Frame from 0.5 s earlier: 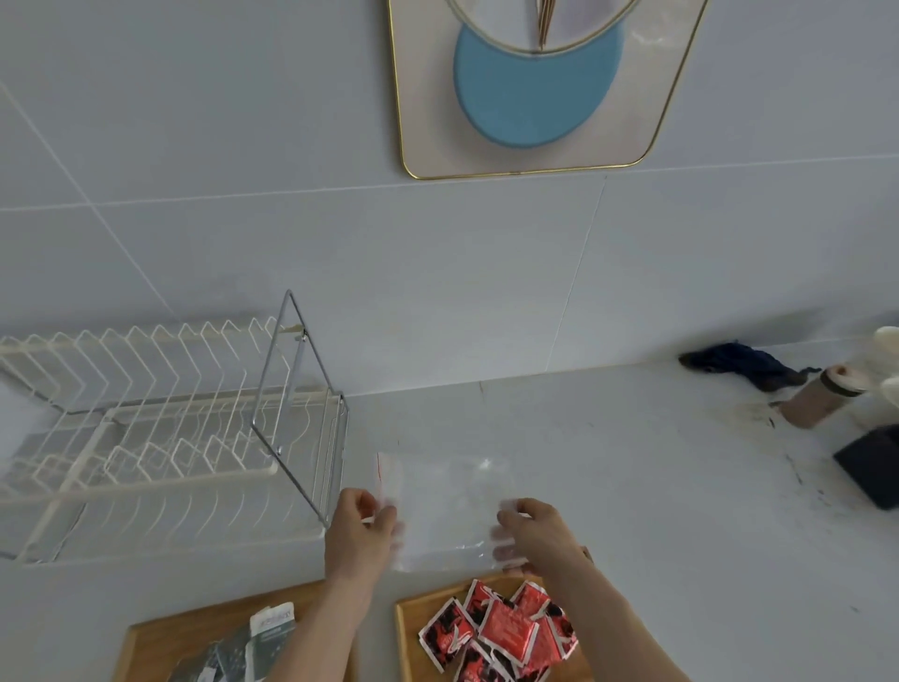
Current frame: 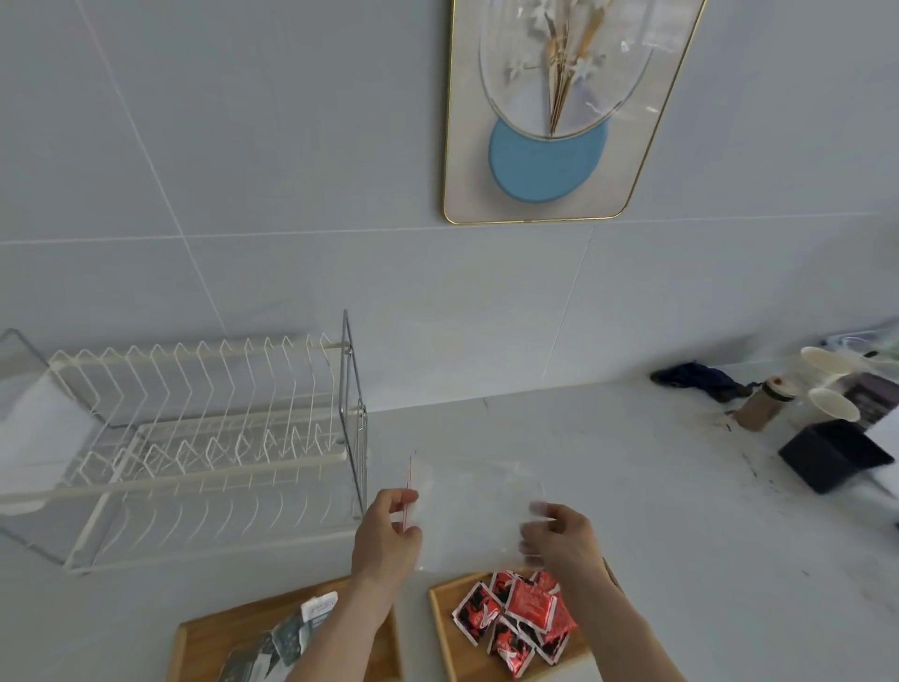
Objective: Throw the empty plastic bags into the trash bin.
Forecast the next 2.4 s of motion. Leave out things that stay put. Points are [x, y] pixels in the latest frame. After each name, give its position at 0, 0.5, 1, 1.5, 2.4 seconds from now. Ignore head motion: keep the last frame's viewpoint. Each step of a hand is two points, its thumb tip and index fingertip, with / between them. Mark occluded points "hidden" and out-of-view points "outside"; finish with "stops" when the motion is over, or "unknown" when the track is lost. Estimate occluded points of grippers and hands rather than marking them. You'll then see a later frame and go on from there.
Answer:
clear plastic zip bag: [475, 513] [494, 570] [709, 665] outside outside
left hand: [410, 530]/[417, 495] [418, 575]/[428, 536] [634, 643]/[645, 603] outside outside
right hand: [527, 532]/[532, 510] [560, 611]/[555, 582] outside outside outside

